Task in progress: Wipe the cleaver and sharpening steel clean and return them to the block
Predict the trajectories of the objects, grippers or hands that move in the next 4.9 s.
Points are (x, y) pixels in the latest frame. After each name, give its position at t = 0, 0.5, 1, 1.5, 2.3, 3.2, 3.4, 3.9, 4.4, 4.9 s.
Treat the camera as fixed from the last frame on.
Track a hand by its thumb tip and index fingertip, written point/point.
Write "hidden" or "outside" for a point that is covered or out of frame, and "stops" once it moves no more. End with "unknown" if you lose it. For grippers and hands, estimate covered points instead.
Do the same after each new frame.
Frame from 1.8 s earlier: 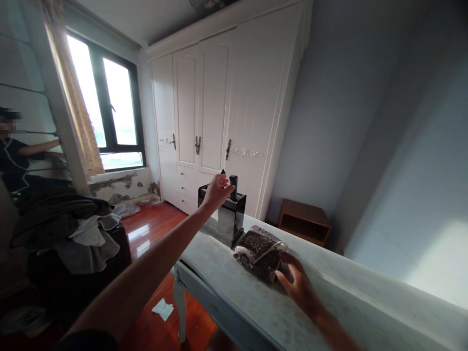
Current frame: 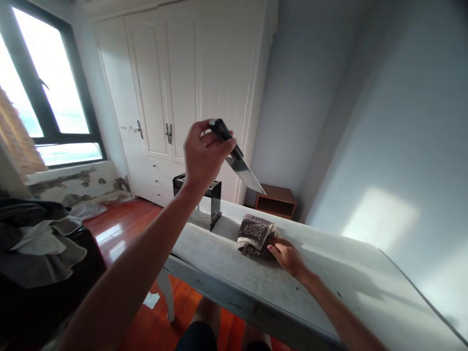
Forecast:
black-handled cleaver: (240, 165) (260, 200) (265, 209) (269, 212) (294, 225) (293, 233) (295, 232) (281, 220) (285, 225) (290, 218)
brown patterned cloth: (256, 236) (295, 253) (297, 257) (292, 255) (294, 247) (290, 253) (292, 253) (301, 248) (337, 229) (285, 234)
left hand: (236, 142)/(218, 126) (233, 201)/(229, 201) (237, 223)/(239, 220) (244, 221)/(242, 218) (271, 243)/(260, 236) (279, 254)/(275, 247) (281, 253)/(276, 251) (277, 243)/(271, 243) (280, 247)/(274, 246) (275, 248)/(276, 247)
right hand: (269, 246)/(267, 244) (312, 248)/(315, 259) (303, 244)/(309, 246) (291, 242)/(294, 238) (309, 235)/(304, 232) (298, 233)/(299, 229) (298, 237)/(298, 233) (306, 239)/(302, 234) (327, 233)/(341, 228) (283, 248)/(280, 232)

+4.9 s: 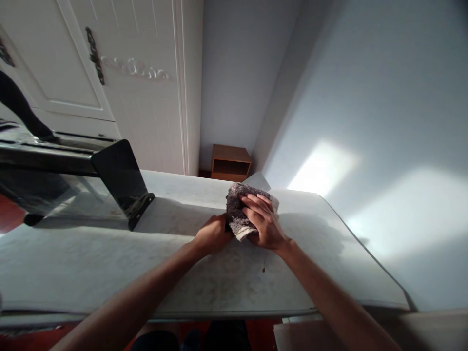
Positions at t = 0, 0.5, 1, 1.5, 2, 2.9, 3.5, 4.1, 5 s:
black-handled cleaver: (250, 185) (246, 206) (242, 203) (241, 196) (231, 189) (228, 186) (219, 179) (230, 187) (223, 182)
brown patterned cloth: (245, 208) (267, 193) (263, 199) (256, 221) (256, 219) (261, 229) (256, 224) (252, 219) (249, 219)
left hand: (235, 229)/(235, 226) (231, 234)/(230, 233) (229, 234)/(228, 232) (229, 231)/(228, 231) (226, 223)/(224, 220) (225, 219)/(223, 218) (223, 209)/(217, 211) (233, 217)/(227, 219) (229, 213)/(222, 216)
right hand: (244, 229)/(240, 209) (263, 205)/(267, 185) (263, 215)/(258, 196) (256, 234)/(244, 227) (261, 228)/(260, 208) (259, 216)/(260, 214) unknown

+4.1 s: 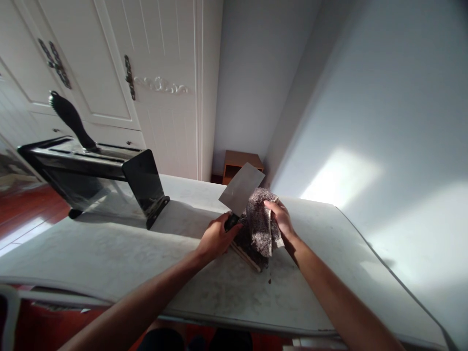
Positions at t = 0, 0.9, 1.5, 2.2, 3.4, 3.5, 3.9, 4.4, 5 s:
black-handled cleaver: (239, 194) (232, 188) (221, 180) (247, 194) (248, 195) (248, 195) (244, 192) (246, 194) (249, 197)
brown patterned cloth: (260, 227) (256, 227) (258, 230) (256, 237) (257, 251) (257, 251) (258, 244) (256, 246) (255, 253)
left hand: (241, 224)/(236, 225) (237, 219)/(230, 222) (229, 209)/(223, 213) (237, 228)/(235, 220) (237, 231)/(235, 226) (237, 230)/(235, 226) (238, 228)/(235, 223) (237, 230)/(235, 224) (236, 232)/(235, 226)
right hand: (265, 201)/(263, 199) (271, 214)/(268, 206) (276, 208)/(275, 202) (263, 214)/(264, 205) (252, 229)/(244, 219) (253, 229)/(244, 219) (261, 220)/(256, 210) (257, 223)/(251, 211) (250, 236)/(242, 220)

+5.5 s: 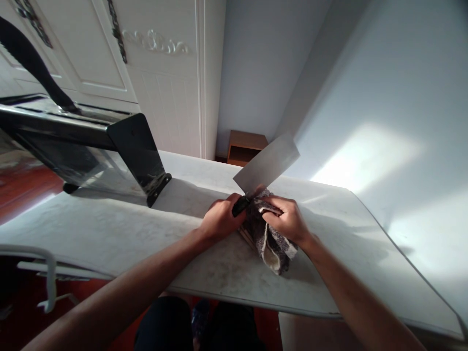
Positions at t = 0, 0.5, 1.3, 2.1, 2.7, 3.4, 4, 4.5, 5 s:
black-handled cleaver: (259, 174) (259, 181) (264, 172) (259, 186) (257, 186) (255, 187) (250, 185) (248, 178) (249, 168)
brown patterned cloth: (269, 237) (279, 220) (268, 238) (279, 209) (292, 214) (297, 214) (289, 217) (289, 218) hidden
left hand: (245, 210)/(241, 207) (244, 212)/(242, 209) (238, 213)/(238, 210) (243, 216)/(241, 215) (239, 212)/(233, 212) (231, 211)/(221, 213) (231, 210)/(222, 212) (232, 206)/(224, 209) (245, 202)/(234, 208)
right hand: (265, 211)/(257, 205) (298, 186)/(299, 184) (249, 211)/(249, 181) (285, 181)/(289, 162) (300, 180)/(296, 171) (313, 176)/(312, 166) (291, 187)/(291, 170) (295, 187)/(293, 180) unknown

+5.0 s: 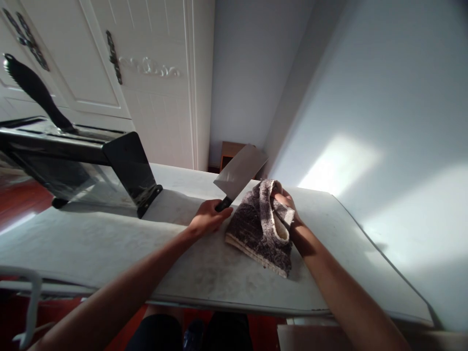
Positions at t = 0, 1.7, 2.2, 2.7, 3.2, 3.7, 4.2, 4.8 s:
black-handled cleaver: (235, 177) (252, 192) (248, 192) (246, 186) (243, 181) (252, 187) (250, 185) (245, 182)
brown patterned cloth: hidden hidden hidden (267, 229) (257, 240) (257, 246) stops
left hand: (233, 209)/(223, 215) (234, 229)/(230, 227) (234, 225)/(227, 225) (233, 215)/(223, 217) (233, 212)/(224, 213) (236, 218)/(231, 218) (236, 219)/(231, 219) (237, 214)/(228, 218)

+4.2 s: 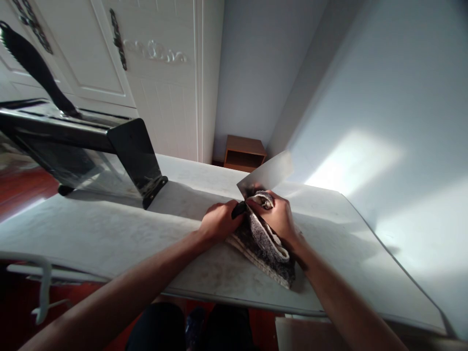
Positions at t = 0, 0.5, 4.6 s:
brown patterned cloth: (263, 243) (264, 243) (268, 216)
left hand: (242, 214)/(237, 215) (244, 209)/(234, 213) (229, 203)/(226, 200)
right hand: (250, 203)/(255, 201) (251, 204)/(253, 201) (292, 180)/(286, 187)

